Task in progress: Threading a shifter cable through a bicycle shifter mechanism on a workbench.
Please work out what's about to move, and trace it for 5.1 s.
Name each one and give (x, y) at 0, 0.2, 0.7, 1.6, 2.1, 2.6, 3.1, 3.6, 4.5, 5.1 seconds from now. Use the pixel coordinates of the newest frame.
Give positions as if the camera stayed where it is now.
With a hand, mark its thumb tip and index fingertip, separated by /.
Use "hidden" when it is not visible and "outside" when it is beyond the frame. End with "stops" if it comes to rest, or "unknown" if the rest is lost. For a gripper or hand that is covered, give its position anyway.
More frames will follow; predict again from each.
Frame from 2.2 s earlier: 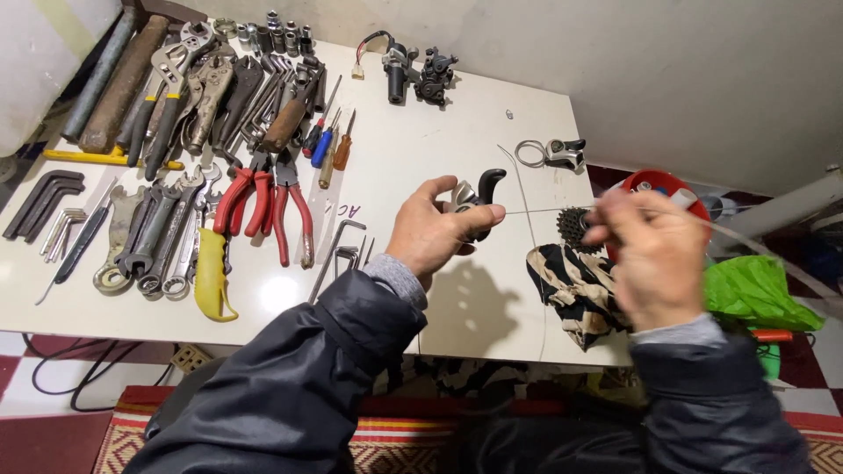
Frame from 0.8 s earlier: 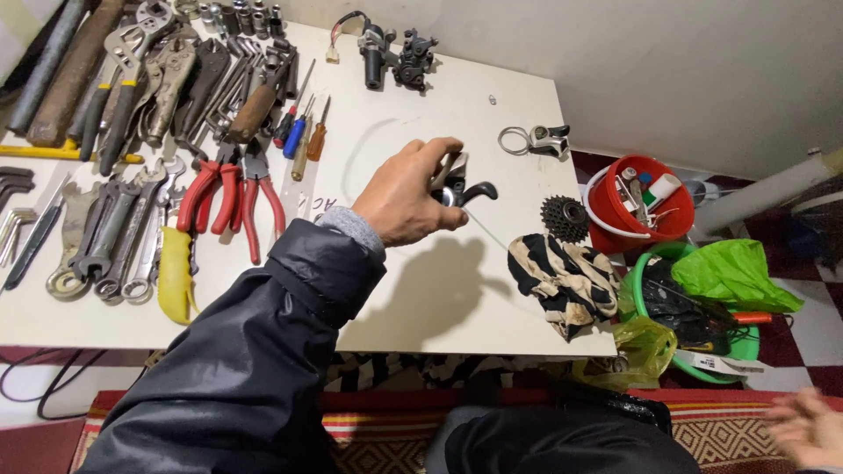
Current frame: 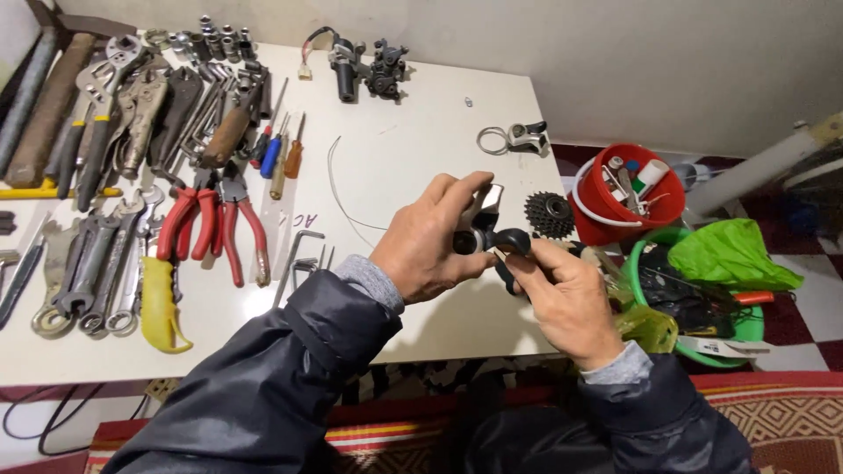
silver and black bicycle shifter: (479, 229) (461, 219) (427, 193) (392, 177) (388, 176) (393, 153) (480, 207) (417, 138) (418, 238) (414, 234)
thin steel shifter cable: (498, 254) (487, 246) (489, 238) (533, 249) (541, 256) (452, 223) (496, 237) (497, 247) (502, 235) (499, 234)
left hand: (495, 259)/(489, 176) (476, 250)/(472, 170) (442, 225)/(433, 153) (403, 210)/(393, 146) (398, 206)/(386, 145) (412, 184)/(391, 127) (493, 238)/(478, 158) (446, 168)/(413, 117) (422, 252)/(398, 232) (412, 234)/(399, 204)
right hand: (511, 255)/(511, 282) (514, 268)/(499, 256) (582, 288)/(565, 277) (741, 331)/(722, 322) (781, 347)/(761, 339) (742, 315)/(732, 288) (506, 246)/(494, 231) (508, 254)/(494, 254) (528, 252)/(517, 248) (533, 253)/(521, 250)

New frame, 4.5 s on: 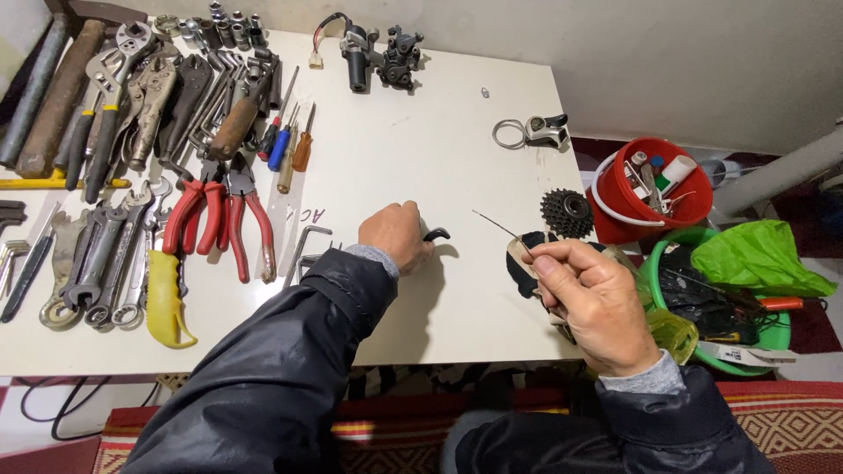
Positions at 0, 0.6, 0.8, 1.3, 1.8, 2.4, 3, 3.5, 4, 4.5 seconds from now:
silver and black bicycle shifter: (427, 236) (423, 233) (402, 243) stops
thin steel shifter cable: (514, 237) (510, 237) (508, 237) (497, 249) (503, 242) (511, 264) (505, 161) (561, 283) (528, 255) (539, 276)
left hand: (431, 250)/(407, 228) (421, 232)/(409, 200) (449, 220)/(453, 188) (479, 245)/(481, 233) (476, 237)/(480, 226) (503, 267)/(500, 257) (441, 181)/(463, 187) (520, 266)/(537, 259) (512, 250)/(536, 270) (510, 307)/(558, 301)
right hand: (540, 255)/(528, 251) (545, 258)/(533, 253) (543, 258)/(531, 253) (525, 263)/(514, 254) (530, 258)/(520, 248) (529, 276)/(522, 260) (766, 283)/(769, 264) (609, 325)/(594, 313) (563, 272)/(552, 250) (566, 272)/(553, 267)

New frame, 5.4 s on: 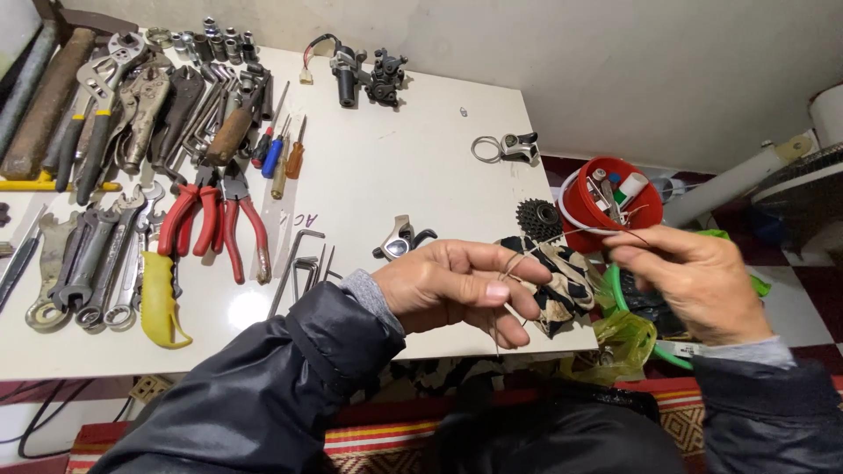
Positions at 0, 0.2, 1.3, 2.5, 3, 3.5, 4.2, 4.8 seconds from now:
thin steel shifter cable: (529, 253) (530, 228) (493, 282) (524, 306) (530, 281) (501, 213) (521, 293) (526, 286)
left hand: (502, 293)/(544, 277) (490, 271)/(529, 256) (511, 296)/(527, 286) (511, 295)/(539, 297) (512, 300)/(530, 307) (474, 232)/(502, 238) (522, 289)/(538, 294) (516, 301)/(541, 310)
right hand: (615, 254)/(610, 239) (672, 254)/(666, 242) (587, 325)/(571, 329) (589, 297)/(578, 296) (578, 263)/(569, 263) (662, 265)/(658, 253) (564, 321)/(550, 320) (552, 280)/(539, 280)

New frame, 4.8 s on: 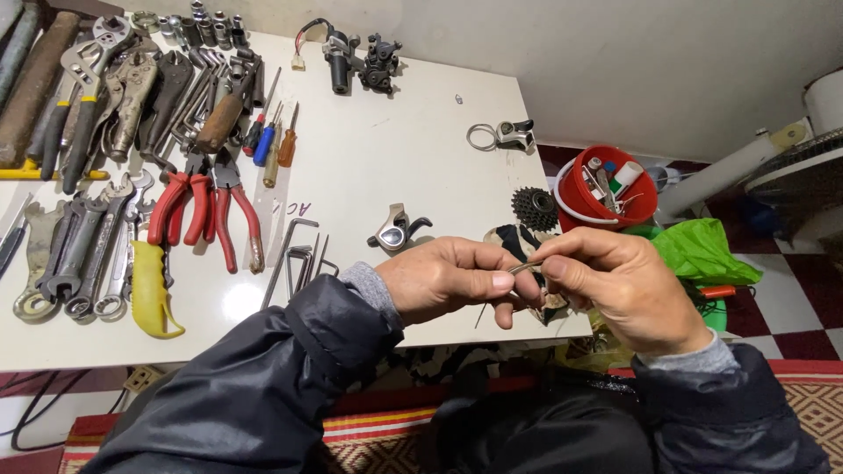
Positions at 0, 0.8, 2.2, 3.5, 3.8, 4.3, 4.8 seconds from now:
thin steel shifter cable: (522, 270) (500, 219) (516, 257) (510, 246) (511, 247) (517, 245) (523, 251)
left hand: (511, 284)/(536, 293) (479, 241)/(507, 241) (506, 275)/(525, 274) (499, 244)/(525, 236) (493, 238)/(516, 235) (495, 247)/(519, 235) (485, 243)/(509, 243)
right hand: (547, 264)/(535, 264) (613, 237)/(604, 218) (538, 248)/(523, 225) (529, 218)/(521, 214) (534, 215)/(525, 213) (538, 221)/(534, 219) (557, 228)/(545, 232)

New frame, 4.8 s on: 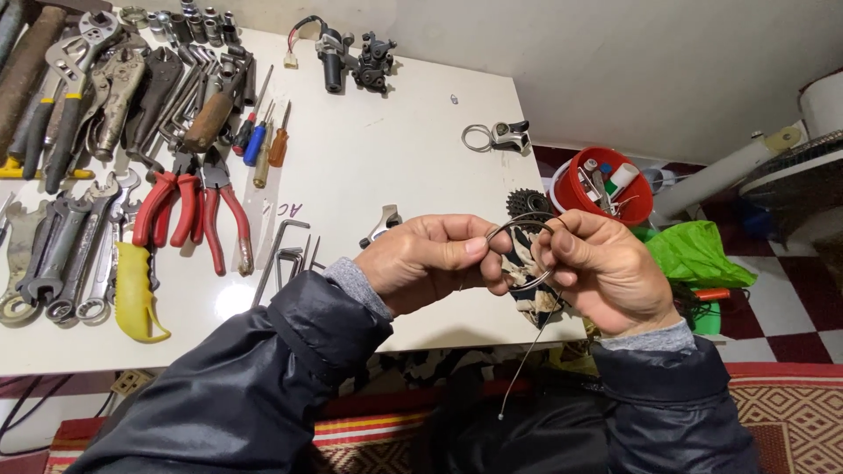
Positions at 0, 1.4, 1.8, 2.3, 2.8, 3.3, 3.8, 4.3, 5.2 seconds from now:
thin steel shifter cable: (522, 254) (495, 222) (514, 252) (520, 261) (515, 266) (512, 262) (509, 262) (497, 268) (502, 253)
left hand: (484, 246)/(508, 246) (484, 227)/(497, 222) (504, 262)/(516, 255) (506, 275)/(522, 268) (505, 260)/(523, 261) (499, 245)/(517, 249) (494, 239)/(511, 243) (492, 256)/(503, 258) (490, 233)/(505, 237)
right hand: (556, 231)/(544, 235) (516, 300)/(514, 291) (503, 275)/(516, 273) (539, 248)/(539, 245) (526, 270)/(526, 232) (537, 265)/(537, 234) (540, 269)/(535, 235) (552, 249)/(548, 248) (525, 253)/(525, 240)

